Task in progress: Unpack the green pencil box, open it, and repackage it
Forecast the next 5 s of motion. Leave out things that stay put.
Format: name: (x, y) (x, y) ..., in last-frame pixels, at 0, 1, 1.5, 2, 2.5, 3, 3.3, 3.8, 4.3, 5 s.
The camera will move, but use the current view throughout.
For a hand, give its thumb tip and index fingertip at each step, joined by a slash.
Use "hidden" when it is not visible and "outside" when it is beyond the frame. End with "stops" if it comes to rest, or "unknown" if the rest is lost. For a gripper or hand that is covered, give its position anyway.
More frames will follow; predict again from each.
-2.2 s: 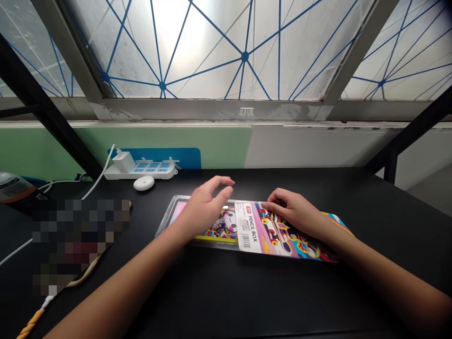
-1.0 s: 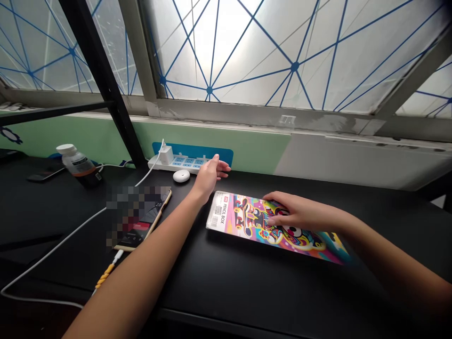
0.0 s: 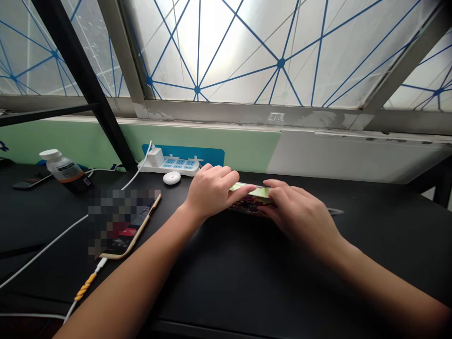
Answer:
colorful printed backing card: (260, 207) (251, 202) (258, 193) (239, 206) (242, 206) (259, 207) (267, 209) (310, 218) (345, 226) (243, 239)
clear plastic blister tray: (256, 200) (249, 200) (256, 200) hidden hidden hidden hidden (240, 207) (234, 199) (241, 197)
green cartoon pencil box: (253, 194) (249, 200) (257, 200) hidden hidden hidden hidden (237, 207) (231, 199) (236, 196)
left hand: (254, 185)/(233, 190) (257, 195)/(242, 186) (268, 202)/(252, 188) (245, 192)/(232, 193) (250, 229)/(245, 186) (253, 230)/(245, 186) (259, 223)/(249, 186) (247, 197)/(237, 186) (229, 192)/(221, 179) (235, 191)/(228, 180)
right hand: (266, 205)/(266, 203) (258, 210)/(260, 185) (261, 205)/(266, 199) (243, 233)/(238, 202) (251, 231)/(241, 200) (287, 236)/(271, 204) (280, 238)/(268, 205) (272, 237)/(259, 206) (323, 227)/(302, 204) (198, 267)/(194, 230)

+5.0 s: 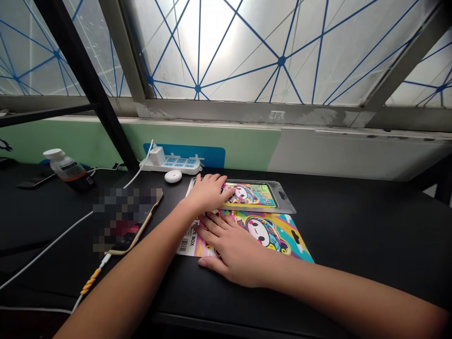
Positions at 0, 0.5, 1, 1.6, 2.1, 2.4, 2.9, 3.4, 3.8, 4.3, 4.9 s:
green cartoon pencil box: (237, 195) (233, 194) (239, 195) (258, 219) (248, 248) (252, 254) (250, 243) (250, 245) (241, 242) (239, 241) (249, 243)
left hand: (236, 189)/(229, 179) (236, 189)/(230, 180) (233, 183)/(228, 177) (228, 223)/(236, 207) (215, 266)/(202, 216) (213, 267)/(193, 209) (208, 252)/(198, 224) (209, 252)/(200, 220) (209, 256)/(196, 209) (186, 249)/(200, 219) unknown
right hand: (200, 263)/(195, 228) (234, 204)/(235, 209) (244, 198)/(252, 188) (290, 228)/(285, 213) (288, 288)/(278, 245) (304, 225)/(297, 234) (312, 270)/(298, 234) (300, 235)/(301, 232) (241, 231)/(245, 227) (272, 279)/(263, 259) (299, 261)/(291, 226)

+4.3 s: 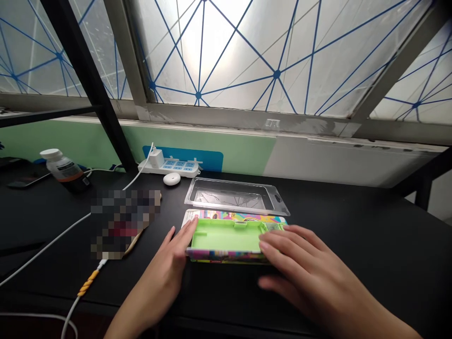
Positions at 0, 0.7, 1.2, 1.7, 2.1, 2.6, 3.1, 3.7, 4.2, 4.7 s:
colorful printed backing card: (234, 216) (234, 216) (234, 216) (234, 216) (234, 216) (245, 239) (262, 260) (307, 225) (324, 226) (331, 223)
clear plastic blister tray: (236, 197) (236, 197) (236, 197) (236, 197) (236, 197) (241, 197) (231, 192) (230, 201) (233, 208) (232, 209)
green cartoon pencil box: (237, 240) (245, 243) (245, 213) (238, 193) (239, 198) (236, 197) (227, 193) (227, 202) (229, 209) (228, 209)
right hand: (266, 275)/(258, 257) (292, 260)/(285, 227) (291, 237)/(287, 203) (268, 207)/(263, 186) (265, 220)/(260, 195) (255, 281)/(236, 227) (253, 231)/(263, 231) (292, 200)/(297, 206) (286, 205)/(289, 211) (292, 202)/(294, 205)

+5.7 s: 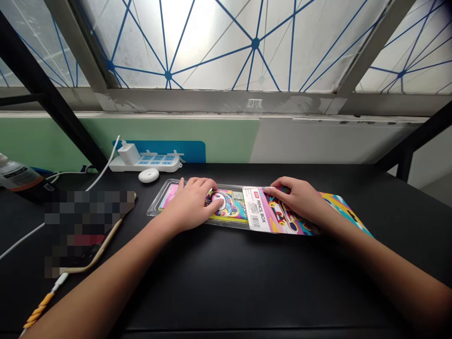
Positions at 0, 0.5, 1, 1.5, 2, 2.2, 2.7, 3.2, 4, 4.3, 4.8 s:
colorful printed backing card: (302, 211) (296, 215) (296, 214) (245, 211) (245, 206) (244, 203) (229, 213) (224, 216) (239, 185) (240, 192) (238, 198)
clear plastic blister tray: (208, 203) (222, 211) (232, 210) (234, 199) (237, 187) (238, 183) (230, 203) (222, 204) (237, 194) (238, 203) hidden
green cartoon pencil box: (209, 204) (222, 212) (226, 209) hidden hidden hidden (231, 202) (224, 203) (236, 194) (238, 203) hidden
left hand: (221, 199)/(218, 194) (234, 194)/(233, 187) (195, 162)/(201, 172) (196, 163)/(204, 177) (226, 191)/(216, 182) (226, 189)/(213, 186) (243, 214)/(229, 203) (232, 213)/(220, 191) (225, 201)/(217, 180) (226, 208)/(215, 194) (234, 222)/(224, 182)
right hand: (265, 188)/(271, 194) (259, 191)/(264, 198) (278, 213)/(268, 189) (200, 210)/(207, 193) (254, 198)/(262, 189) (257, 197)/(267, 188) (253, 215)/(251, 213) (245, 230)/(239, 208) (253, 201)/(253, 183) (248, 207)/(244, 197) (236, 227)/(224, 198)

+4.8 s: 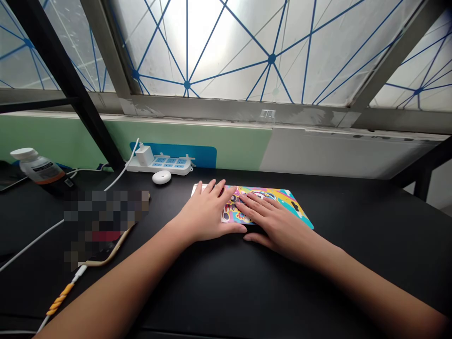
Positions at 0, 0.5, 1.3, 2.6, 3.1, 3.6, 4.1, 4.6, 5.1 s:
colorful printed backing card: (249, 205) (264, 208) (319, 218) (248, 211) stops
green cartoon pencil box: hidden hidden hidden (233, 198) (234, 197) (245, 199) (241, 251) (248, 253) (237, 244)
right hand: (246, 234)/(236, 204) (283, 236)/(266, 207) (285, 221)/(265, 204) (238, 202)/(236, 206) (243, 199)/(248, 190) (280, 211)/(273, 197) (279, 285)/(271, 241) (301, 217)/(295, 234) (290, 243)/(279, 232)

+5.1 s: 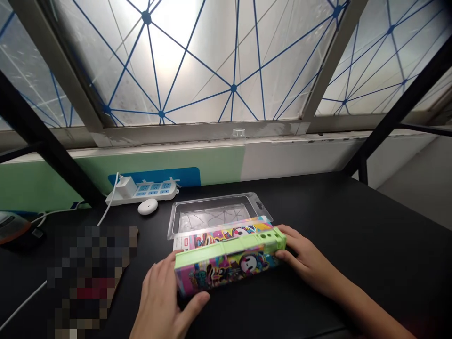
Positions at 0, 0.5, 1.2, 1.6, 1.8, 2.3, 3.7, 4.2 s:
colorful printed backing card: (225, 234) (225, 234) (225, 234) (225, 234) (225, 234) (225, 234) (225, 234) (238, 257)
green cartoon pencil box: (230, 261) (233, 258) (232, 259) (226, 262) (233, 265) (234, 260) (219, 215) (220, 213)
left hand: (196, 286)/(185, 258) (198, 283)/(184, 243) (199, 282)/(180, 238) (188, 290)/(190, 255) (177, 283)/(184, 256) (179, 276)/(180, 250) (196, 224)/(188, 211) (225, 209)/(215, 195)
right hand: (274, 250)/(264, 240) (278, 234)/(274, 232) (237, 240)/(229, 241) (249, 262)/(237, 257) (263, 327)/(252, 305) (284, 280)/(272, 240) (248, 217)/(242, 214) (230, 286)/(218, 257)

